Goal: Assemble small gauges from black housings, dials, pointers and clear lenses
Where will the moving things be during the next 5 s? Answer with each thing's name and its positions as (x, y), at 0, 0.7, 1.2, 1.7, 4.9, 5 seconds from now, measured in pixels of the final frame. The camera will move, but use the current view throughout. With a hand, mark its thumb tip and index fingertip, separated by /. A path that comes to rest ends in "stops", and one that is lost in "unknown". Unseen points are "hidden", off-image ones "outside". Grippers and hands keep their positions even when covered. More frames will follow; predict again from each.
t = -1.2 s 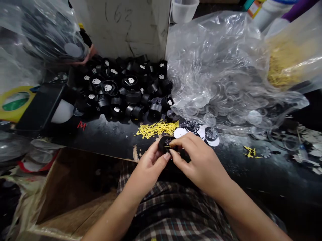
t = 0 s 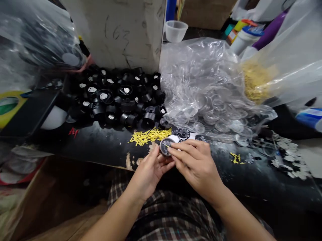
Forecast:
black gauge housing with dial: (167, 148) (170, 158) (172, 159) (175, 159) (153, 148) (154, 153)
yellow pointer: (167, 153) (169, 157) (171, 157) (174, 159) (152, 149) (153, 152)
clear round lens: (168, 146) (171, 157) (172, 158) (176, 158) hidden hidden
clear round lens: hidden hidden hidden hidden (220, 113) (210, 129)
left hand: (160, 145)/(168, 145) (170, 156)/(174, 150) (171, 157)/(176, 152) (174, 159)/(178, 153) (145, 146)/(153, 143) (147, 149)/(155, 145)
right hand: (178, 156)/(170, 149) (177, 143)/(169, 145) (178, 147)/(170, 147) (173, 168)/(173, 149) (227, 115)/(217, 114) (220, 124)/(207, 123)

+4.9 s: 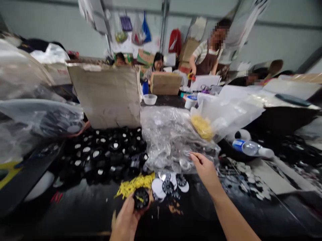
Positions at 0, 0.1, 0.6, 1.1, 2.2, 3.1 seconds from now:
black gauge housing with dial: (141, 198) (142, 203) (156, 198) (159, 207) (158, 220) (163, 222)
yellow pointer: (140, 199) (141, 202) (155, 197) (158, 206) (157, 219) (163, 220)
clear round lens: (188, 155) (184, 170) (157, 196) (160, 205) (159, 219) (164, 221)
left hand: (134, 197)/(141, 192) (135, 199)/(143, 195) (151, 199)/(156, 192) (158, 206)/(162, 199) (156, 221)/(162, 213) (161, 224)/(166, 212)
right hand: (191, 156)/(187, 155) (187, 164)/(182, 164) (164, 209)/(155, 198) (168, 203)/(161, 194) (159, 195)/(157, 212) (163, 197)/(159, 211)

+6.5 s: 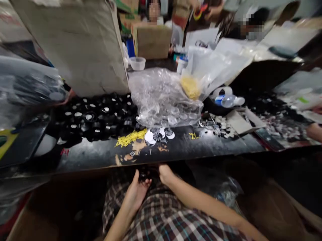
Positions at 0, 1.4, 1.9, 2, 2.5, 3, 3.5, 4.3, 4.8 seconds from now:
black gauge housing with dial: (144, 175) (147, 158) (140, 149) (139, 149) (142, 147) (150, 143) stops
yellow pointer: hidden (147, 158) (139, 149) (139, 149) (142, 147) (150, 143) stops
clear round lens: hidden (170, 120) (156, 139) (156, 139) (167, 146) hidden hidden hidden hidden
clear round lens: hidden hidden hidden hidden hidden hidden hidden (183, 118) (176, 123)
left hand: (140, 170)/(144, 172) (141, 155)/(147, 151) (130, 147)/(140, 141) (129, 147)/(139, 141) (131, 147)/(140, 141) (143, 138)/(149, 137) (145, 140)/(150, 138) stops

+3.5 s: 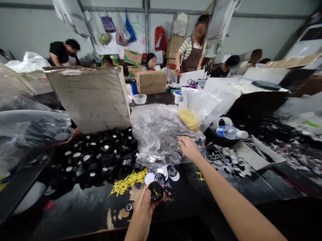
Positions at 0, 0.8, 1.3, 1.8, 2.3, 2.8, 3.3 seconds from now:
black gauge housing with dial: (155, 191) (155, 192) (154, 192) (159, 190) (157, 198) (158, 199) (145, 222)
clear round lens: hidden (190, 165) (183, 170) (160, 185) (156, 193) (159, 198) (145, 219)
left hand: (149, 187)/(155, 182) (149, 188)/(156, 182) (149, 186)/(156, 183) (150, 188)/(159, 184) (149, 191)/(157, 185) (160, 198)/(160, 186) (143, 231)/(145, 213)
right hand: (177, 140)/(176, 138) (196, 153)/(180, 151) (189, 162)/(175, 162) (166, 181)/(156, 179) (161, 188)/(155, 177) (158, 187)/(155, 190) (148, 197)/(152, 209)

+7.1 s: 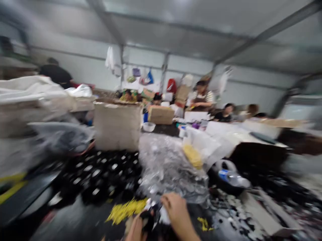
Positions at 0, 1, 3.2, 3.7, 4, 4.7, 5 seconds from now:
black gauge housing: (146, 220) (144, 227) (155, 232) (129, 233) (127, 231) (133, 222) (136, 225)
black printed dial: hidden (155, 227) (157, 231) (129, 232) (127, 230) (133, 221) (136, 224)
left hand: (148, 207)/(152, 200) (140, 225)/(145, 218) unknown
right hand: (165, 197)/(165, 194) (158, 221)/(153, 215) (186, 222)/(177, 221) (158, 217)/(155, 215) (147, 211)/(148, 212) (147, 218)/(148, 222) (148, 223)/(150, 227)

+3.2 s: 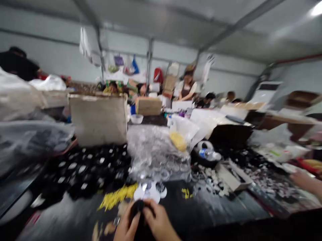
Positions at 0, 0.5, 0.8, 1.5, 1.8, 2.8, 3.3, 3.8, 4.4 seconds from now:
black gauge housing: (138, 208) (117, 215) (116, 214) (121, 206) (124, 207) (132, 205) (131, 211) (132, 208) (138, 205)
black printed dial: (140, 206) (117, 214) (116, 213) (121, 205) (124, 207) (132, 204) hidden hidden (138, 205)
yellow pointer: hidden hidden hidden (133, 199) (134, 202) (133, 209) hidden hidden (139, 205)
right hand: (164, 194)/(158, 194) (145, 197)/(142, 196) (136, 194)/(136, 194) (135, 199)/(136, 202) (136, 203)/(137, 206) (137, 208)/(137, 213) (136, 213)/(139, 221) (137, 207)/(136, 213) (164, 174)/(163, 169)

